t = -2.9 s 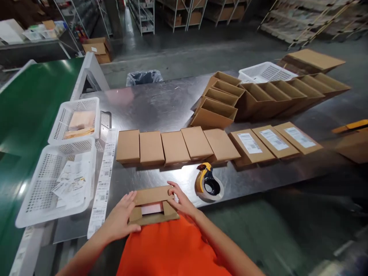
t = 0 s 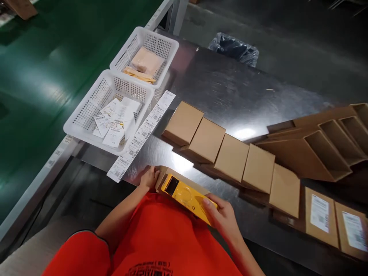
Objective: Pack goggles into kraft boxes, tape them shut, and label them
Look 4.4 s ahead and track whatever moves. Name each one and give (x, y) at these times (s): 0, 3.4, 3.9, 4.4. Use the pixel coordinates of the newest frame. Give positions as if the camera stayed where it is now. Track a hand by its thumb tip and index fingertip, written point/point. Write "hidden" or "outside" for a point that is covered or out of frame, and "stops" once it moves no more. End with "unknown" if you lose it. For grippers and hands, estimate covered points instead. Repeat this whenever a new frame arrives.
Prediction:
small kraft box: (175, 182) (163, 120) (179, 141) (184, 136)
yellow tape dispenser: (187, 198) (241, 218) stops
small kraft box: (183, 123) (183, 123) (211, 152) (215, 149)
small kraft box: (207, 140) (207, 140) (243, 168) (241, 169)
small kraft box: (232, 157) (232, 157) (270, 182) (269, 186)
small kraft box: (285, 190) (309, 199) (333, 216) (333, 216)
left hand: (156, 171)/(156, 172) (169, 114)/(163, 113) (182, 126)/(178, 127) (150, 130)/(143, 124)
right hand: (202, 198)/(202, 207) (291, 196)/(304, 199) (261, 179)/(262, 175) (180, 156)/(183, 143)

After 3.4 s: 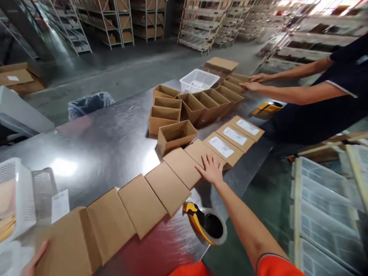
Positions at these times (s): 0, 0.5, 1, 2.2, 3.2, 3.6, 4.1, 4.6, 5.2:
small kraft box: (64, 247) (105, 236) (99, 234) (98, 245) stops
small kraft box: (111, 223) (135, 209) (133, 206) (132, 212) stops
small kraft box: (142, 204) (161, 193) stops
small kraft box: (167, 187) (182, 177) (185, 177) stops
small kraft box: (203, 155) (217, 151) stops
strip of shipping labels: (60, 207) (60, 207) outside outside outside outside outside hidden outside
white shipping label: hidden hidden hidden outside outside outside outside (73, 231) (95, 245)
left hand: (57, 243)/(59, 239) (89, 227)/(90, 225) (67, 268)/(53, 273) outside unknown
right hand: (198, 165)/(203, 156) (175, 186)/(175, 177) (116, 256)/(104, 244) outside outside outside outside (86, 244)/(84, 236) (85, 258)/(85, 230)

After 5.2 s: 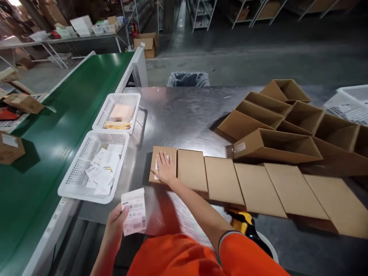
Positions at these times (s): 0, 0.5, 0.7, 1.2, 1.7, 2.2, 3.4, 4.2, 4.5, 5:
strip of shipping labels: (134, 212) (194, 237) (212, 238) (210, 223) (198, 224) (196, 243) hidden outside outside outside
white shipping label: (134, 212) (190, 228) (206, 229) (202, 207) (188, 169) (192, 168) stops
white shipping label: hidden hidden hidden hidden (197, 211) (195, 234) (220, 179) stops
left hand: (131, 204)/(133, 201) (192, 221)/(188, 211) (207, 217)/(199, 223) (199, 194)/(196, 200) (200, 225)/(196, 230) (196, 261)/(195, 250) unknown
right hand: (153, 167)/(157, 155) (195, 222)/(192, 216) (211, 219)/(211, 217) (201, 195)/(201, 193) (191, 157)/(191, 154) (191, 187)/(186, 179) (222, 164)/(221, 163) (270, 243)/(244, 225) outside (319, 241)/(315, 244)

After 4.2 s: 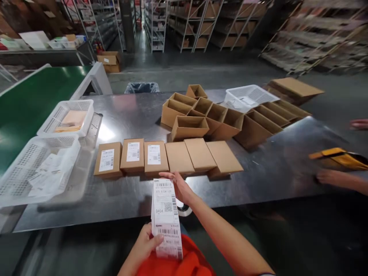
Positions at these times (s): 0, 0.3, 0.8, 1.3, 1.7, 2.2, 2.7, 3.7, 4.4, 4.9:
strip of shipping labels: (166, 219) (186, 215) (200, 189) (192, 192) (193, 210) (214, 226) (232, 201) (222, 190) (243, 202) (245, 188)
white shipping label: (165, 201) (185, 202) (200, 187) (179, 158) stops
white shipping label: hidden hidden hidden (188, 183) (187, 199) (211, 210) (230, 194) (200, 153) stops
white shipping label: hidden hidden hidden (198, 205) (200, 221) (219, 253) (239, 214) (221, 188) (243, 202) (229, 160)
left hand: (164, 234)/(168, 233) (182, 213)/(166, 191) (196, 177)/(193, 180) (192, 190)/(193, 200) (194, 213)/(193, 211) (215, 235)/(214, 230) (224, 177)/(217, 181) (227, 200)/(228, 204) (245, 208)/(225, 198) (251, 188)/(244, 194)
right hand: (164, 179)/(158, 177) (185, 193)/(183, 188) (193, 172)/(194, 175) (177, 144)/(176, 145) (174, 159)/(173, 149) (208, 187)/(200, 185) (219, 177)/(219, 176) (195, 161)/(190, 150) (239, 184)/(236, 182) (228, 148)/(226, 150)

